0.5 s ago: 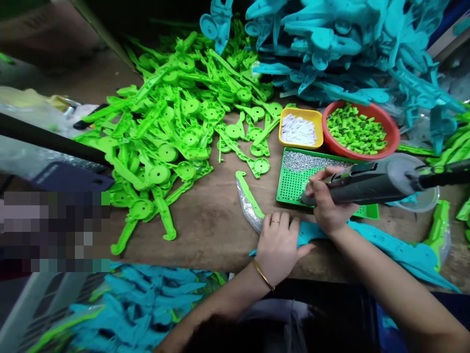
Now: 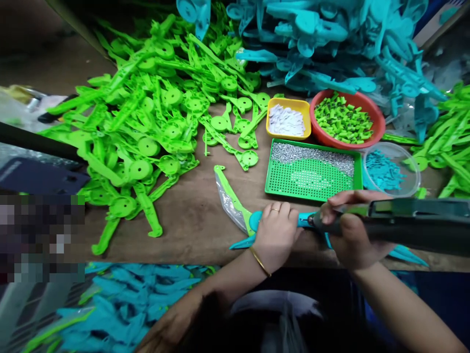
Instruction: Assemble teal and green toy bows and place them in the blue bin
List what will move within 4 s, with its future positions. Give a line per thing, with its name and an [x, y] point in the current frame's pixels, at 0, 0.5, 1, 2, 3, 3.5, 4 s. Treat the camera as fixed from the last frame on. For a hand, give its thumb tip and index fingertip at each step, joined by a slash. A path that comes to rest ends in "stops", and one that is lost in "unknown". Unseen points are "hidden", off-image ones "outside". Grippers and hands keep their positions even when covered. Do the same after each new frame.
teal and green toy bow: [323, 226] [301, 220] [323, 225] [324, 227] stops
grey electric screwdriver: [397, 222] [380, 221] [389, 167] [419, 211] [409, 175] outside outside
left hand: [300, 231]/[294, 217] [297, 226]/[293, 220] [305, 228]/[303, 216] [333, 247]/[315, 210] [334, 254]/[316, 209] [333, 251]/[317, 209] [329, 250]/[318, 211]
right hand: [344, 218]/[363, 195] [319, 216]/[334, 196] [339, 162]/[350, 157] [344, 204]/[360, 187] [365, 167]/[376, 160] [408, 263]/[437, 244] [399, 218]/[415, 199]

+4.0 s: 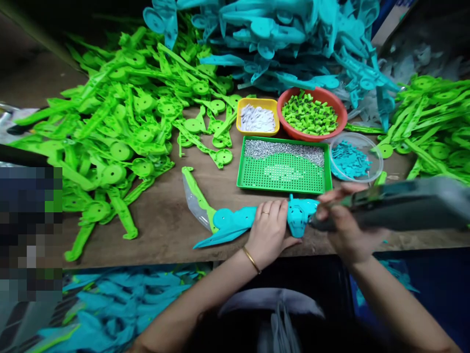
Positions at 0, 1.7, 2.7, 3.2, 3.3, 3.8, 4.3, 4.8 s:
teal and green toy bow: [297, 217] [290, 211] [284, 213] [285, 213] [286, 213] [287, 214] [283, 213] [280, 214]
grey electric screwdriver: [397, 207] [387, 209] [357, 147] [394, 198] [400, 205] [390, 176] [358, 146] [465, 159]
left hand: [301, 238]/[289, 201] [293, 221]/[288, 204] [294, 221]/[286, 206] [293, 221]/[285, 207] [293, 221]/[286, 206] [293, 221]/[291, 201] [293, 221]/[287, 204] [308, 231]/[302, 202]
right hand: [335, 193]/[349, 176] [323, 205]/[337, 186] [319, 144]/[322, 147] [333, 193]/[345, 179] [326, 205]/[335, 191] [328, 172]/[338, 165] [321, 143]/[325, 145] [376, 157]/[375, 155]

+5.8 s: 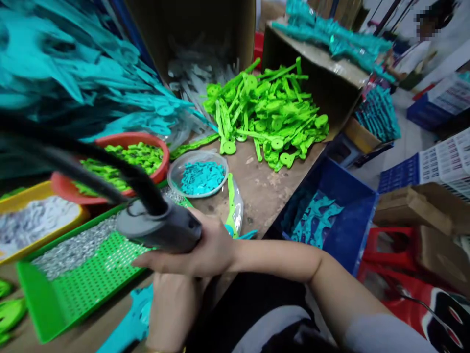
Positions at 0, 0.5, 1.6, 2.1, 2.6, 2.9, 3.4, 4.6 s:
teal and green toy bow: [141, 312] [155, 312] [149, 324] [147, 322] [155, 319] [163, 315] [161, 318] [148, 320]
grey electric screwdriver: [162, 226] [147, 175] [214, 217] [233, 208] [166, 198] [125, 191] [115, 194] [258, 236]
left hand: [201, 262]/[200, 252] [231, 265]/[210, 246] [240, 262]/[208, 238] [238, 258]/[212, 239] [242, 260]/[213, 239] [242, 261]/[211, 239] [242, 262]/[212, 239] [238, 251]/[221, 231]
right hand: [132, 267]/[155, 230] [89, 210]/[114, 200] [191, 237]/[196, 214] [202, 238]/[207, 219] unknown

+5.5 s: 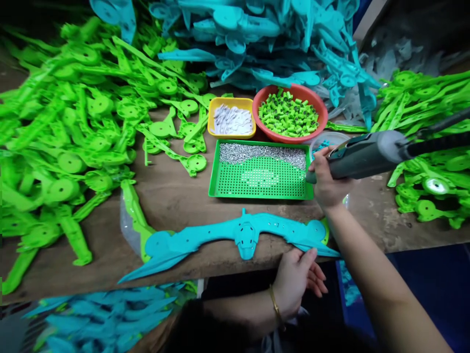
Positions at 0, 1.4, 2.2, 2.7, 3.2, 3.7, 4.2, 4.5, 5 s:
teal and green toy bow: [246, 233] [234, 245] [234, 245] [233, 239] [234, 239] [235, 243] [229, 246] [223, 252] [228, 252]
grey electric screwdriver: [360, 158] [413, 208] [335, 149] [410, 274] [365, 203] [334, 153] [393, 156] [447, 188] [423, 186]
left hand: [318, 245]/[317, 262] [327, 274]/[311, 232] [311, 274]/[303, 231] [311, 261]/[301, 223] [309, 257]/[302, 224] [321, 267]/[322, 234] [319, 274]/[320, 238] [315, 281]/[318, 246] [319, 280]/[320, 247]
right hand: [315, 158]/[322, 155] [349, 207]/[362, 193] [294, 149]/[305, 139] [374, 275]/[398, 247] unknown

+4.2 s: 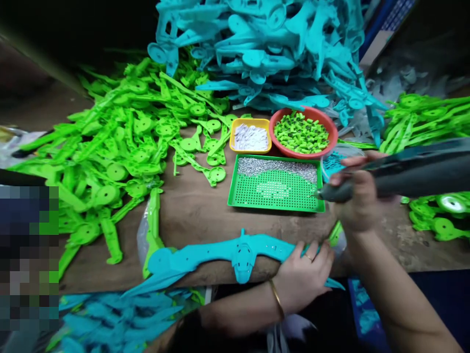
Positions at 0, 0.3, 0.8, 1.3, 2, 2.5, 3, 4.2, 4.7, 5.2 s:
teal and green toy bow: [243, 255] [239, 259] [245, 260] [246, 262] [309, 312] [282, 247] [381, 298] [294, 250] [272, 230] [281, 225]
grey electric screwdriver: [400, 175] [458, 205] [435, 203] [404, 193] [455, 146] stops
left hand: [333, 289]/[333, 252] [329, 297]/[331, 260] [333, 295]/[333, 261] [315, 295]/[324, 267] [398, 331]/[430, 326] unknown
right hand: [352, 173]/[364, 161] [413, 190]/[418, 190] [390, 190]/[397, 190] [374, 195]/[376, 187] outside [443, 285]/[446, 271] [283, 316]/[278, 283] outside/[433, 233] [398, 256]/[374, 240] [400, 275]/[373, 237]

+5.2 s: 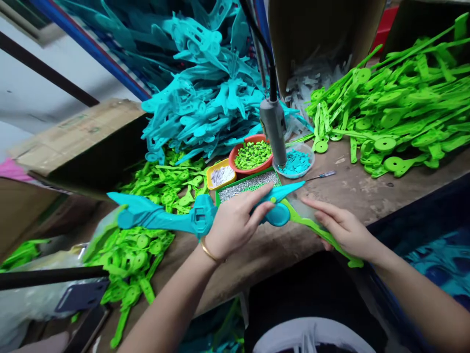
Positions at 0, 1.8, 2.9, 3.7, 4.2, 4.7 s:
teal and green toy bow: [203, 216] [258, 226] [267, 221] [246, 227] [258, 238] [98, 314]
left hand: [276, 215]/[274, 189] [263, 237]/[259, 221] [197, 268]/[192, 258] [167, 282]/[161, 277] [158, 276]/[96, 272] [90, 348]/[77, 345]

